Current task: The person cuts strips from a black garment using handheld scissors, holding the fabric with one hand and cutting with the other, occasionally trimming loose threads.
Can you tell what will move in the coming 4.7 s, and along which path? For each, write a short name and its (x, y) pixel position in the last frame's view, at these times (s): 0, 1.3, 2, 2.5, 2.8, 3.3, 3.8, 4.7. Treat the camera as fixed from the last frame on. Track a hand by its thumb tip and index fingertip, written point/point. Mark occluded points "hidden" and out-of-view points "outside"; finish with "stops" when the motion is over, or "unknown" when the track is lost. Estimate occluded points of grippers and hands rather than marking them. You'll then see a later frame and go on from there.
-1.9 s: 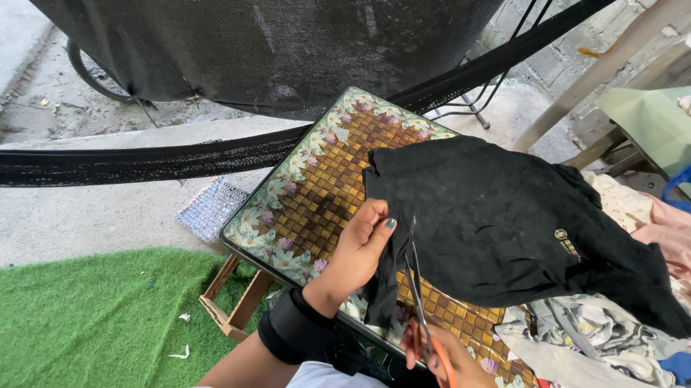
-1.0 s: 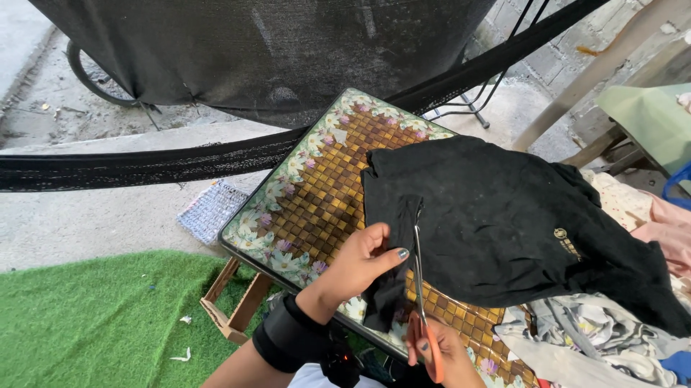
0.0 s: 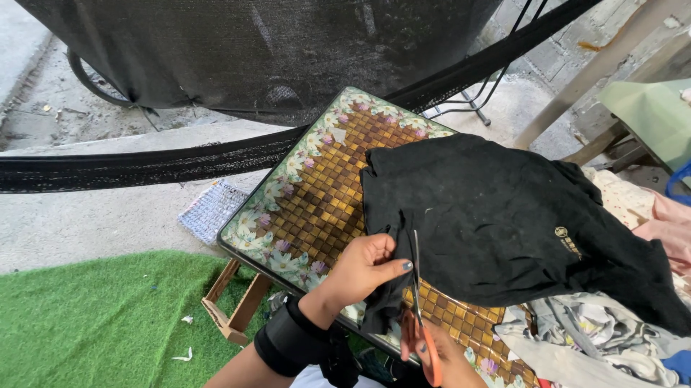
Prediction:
black fabric strip: (385, 289) (385, 289) (388, 293) (388, 295) (390, 298) (388, 298) (385, 302) (381, 305)
left hand: (408, 265)/(390, 264) (407, 261)/(401, 256) (409, 259)/(402, 259) (411, 256)/(406, 253) (413, 261)/(407, 263) (407, 252)/(401, 257) (411, 257)/(407, 262) (411, 256)/(408, 263)
right hand: (424, 335)/(398, 324) (417, 330)/(411, 338) (418, 327)/(404, 338) (412, 323)/(407, 336) (415, 319)/(401, 339) (414, 324)/(403, 334) (419, 324)/(408, 343) (419, 325)/(406, 335)

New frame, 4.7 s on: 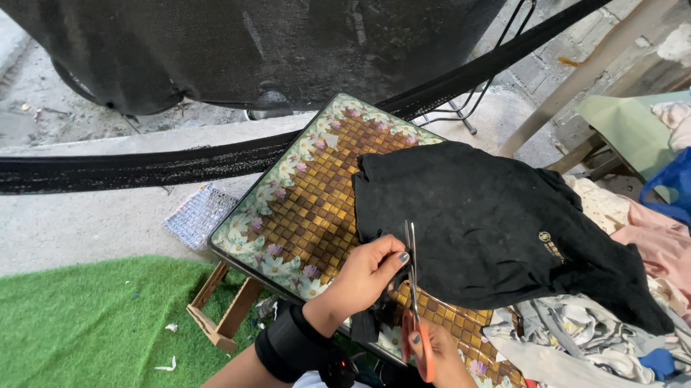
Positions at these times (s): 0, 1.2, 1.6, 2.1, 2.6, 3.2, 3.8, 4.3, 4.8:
orange-handled scissors: (413, 303) (445, 313) (425, 326) (462, 292) (413, 251) (617, 357) (552, 359) (395, 326) (365, 292)
black T-shirt with gold logo: (494, 227) (494, 227) (494, 227) (494, 227) (494, 227) (494, 227) (494, 227) (486, 211) (472, 208)
black fabric strip: (378, 306) (372, 295) (372, 302) (376, 304) (348, 231) (315, 184) (316, 222) (296, 199) (296, 199)
left hand: (407, 258)/(404, 265) (386, 249)/(395, 236) (390, 253)/(397, 224) (386, 272)/(394, 237) (288, 125)/(306, 115) (312, 114)/(321, 108) (322, 186)/(323, 177) (365, 176)/(361, 170) (372, 149)/(364, 142)
right hand: (413, 327)/(401, 337) (459, 354)/(433, 357) (456, 357)/(413, 368) (466, 316)/(437, 318) (428, 269)/(431, 268) (602, 354)/(608, 348) outside/(577, 382) (420, 338)/(419, 314) (395, 301)/(396, 291)

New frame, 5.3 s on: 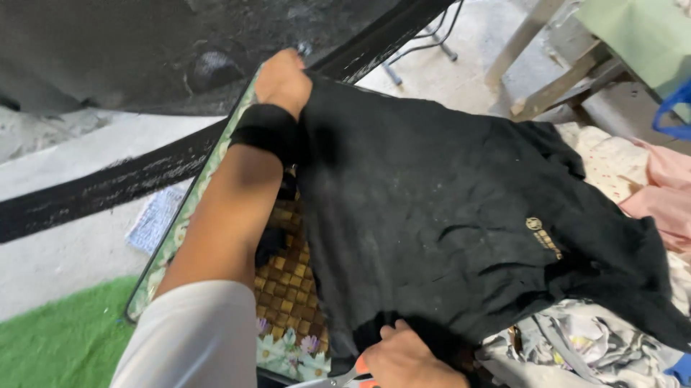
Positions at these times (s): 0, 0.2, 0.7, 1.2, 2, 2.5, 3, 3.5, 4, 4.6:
orange-handled scissors: (343, 379) (342, 374) (404, 349) (452, 358) outside outside outside (390, 387) (390, 381) (390, 377)
left hand: (295, 73)/(299, 68) (297, 88)/(282, 79) (309, 201)/(308, 200) (335, 361)/(348, 342) (343, 367)/(346, 358) (348, 370)/(350, 371) (351, 376)/(355, 371) (348, 373)/(355, 372) (348, 378)/(358, 377) (351, 384)/(357, 382)
right hand: (375, 384)/(373, 369) (379, 380)/(380, 362) outside/(441, 374) outside outside outside outside outside outside outside

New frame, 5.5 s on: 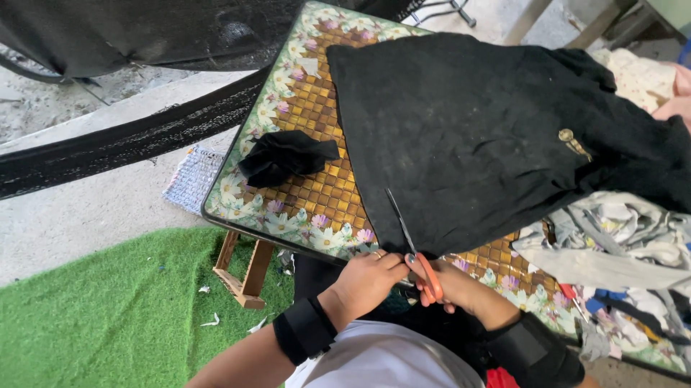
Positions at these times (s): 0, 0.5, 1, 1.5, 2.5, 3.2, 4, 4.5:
orange-handled scissors: (413, 249) (411, 248) (413, 243) (407, 230) (400, 202) (397, 195) (387, 166) (386, 159)
left hand: (394, 277)/(402, 271) (393, 283)/(407, 271) (393, 282)/(407, 266) (395, 284)/(407, 271) (393, 282)/(410, 266) (392, 285)/(409, 268) (391, 290)/(407, 274) (393, 295)/(404, 286)
right hand: (409, 255)/(423, 289) (408, 256)/(419, 286) (413, 250)/(423, 285) (406, 233)/(417, 268) (397, 205)/(412, 238) (395, 195)/(410, 226) (382, 166)/(393, 201) (381, 160)/(393, 192)

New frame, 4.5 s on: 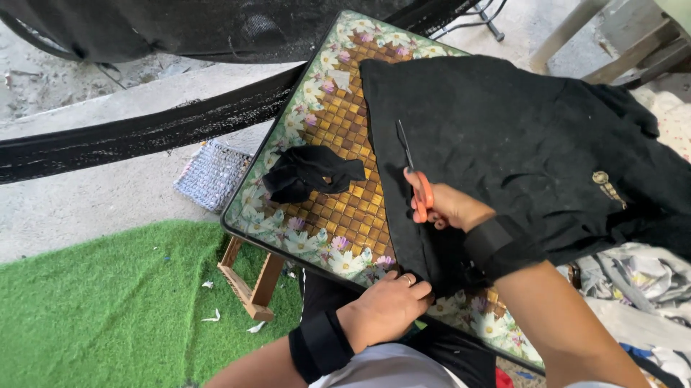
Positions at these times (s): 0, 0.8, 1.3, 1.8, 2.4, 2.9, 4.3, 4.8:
orange-handled scissors: (413, 172) (402, 151) (399, 133) (395, 118) (389, 107) (384, 87) (448, 56) (490, 247)
black fabric hem strip: (393, 188) (387, 186) (387, 181) (387, 182) (384, 182) (381, 179) (375, 182) (386, 202)
left hand: (410, 316)/(422, 308) (404, 325)/(415, 318) (403, 323)/(416, 314) (407, 327)/(419, 317) (398, 331)/(418, 320) (398, 326)/(416, 321) (386, 316)/(397, 309) (416, 272)/(424, 265)
right hand: (409, 173)/(417, 207) (396, 153)/(405, 189) (395, 135)/(405, 171) (390, 118)/(401, 154) (383, 105)/(396, 138) (376, 83)/(391, 116) (448, 59)/(425, 96) (458, 280)/(459, 254)

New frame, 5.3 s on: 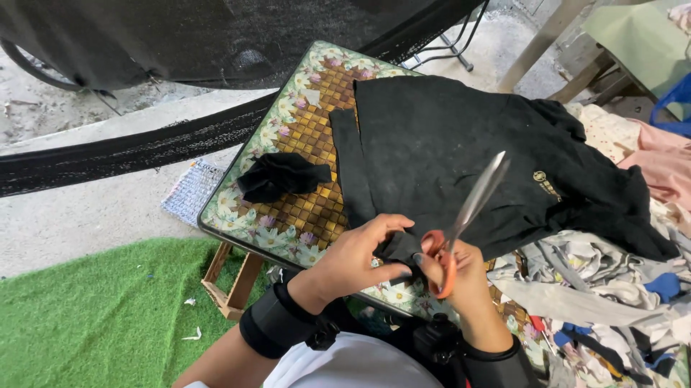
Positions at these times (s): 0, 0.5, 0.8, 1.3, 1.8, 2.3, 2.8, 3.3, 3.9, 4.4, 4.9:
orange-handled scissors: (456, 235) (473, 237) (452, 241) (572, 215) (522, 206) (473, 212) (472, 217) (470, 224) (442, 279) (423, 280) (423, 280)
black fabric hem strip: (357, 198) (362, 202) (360, 201) (411, 256) (413, 263) (399, 270) (396, 270) (392, 268) (387, 265) stops
left hand: (406, 268)/(408, 223) (399, 256)/(376, 256) (406, 263)/(398, 246) (374, 242)/(373, 237) (411, 280)/(392, 267) (417, 256)/(417, 216) (417, 236)/(418, 229) (414, 230)/(415, 222) (401, 199)/(401, 192) (405, 199)/(400, 188) (395, 188)/(395, 186)
right hand: (421, 260)/(422, 251) (432, 256)/(442, 234) (422, 262)/(427, 253) (517, 228)/(539, 236) (475, 232)/(477, 223) (441, 241)/(444, 235) (433, 244)/(436, 227) (433, 247)/(437, 239) (439, 310)/(413, 284) (416, 309)/(406, 296) (415, 307)/(423, 312)

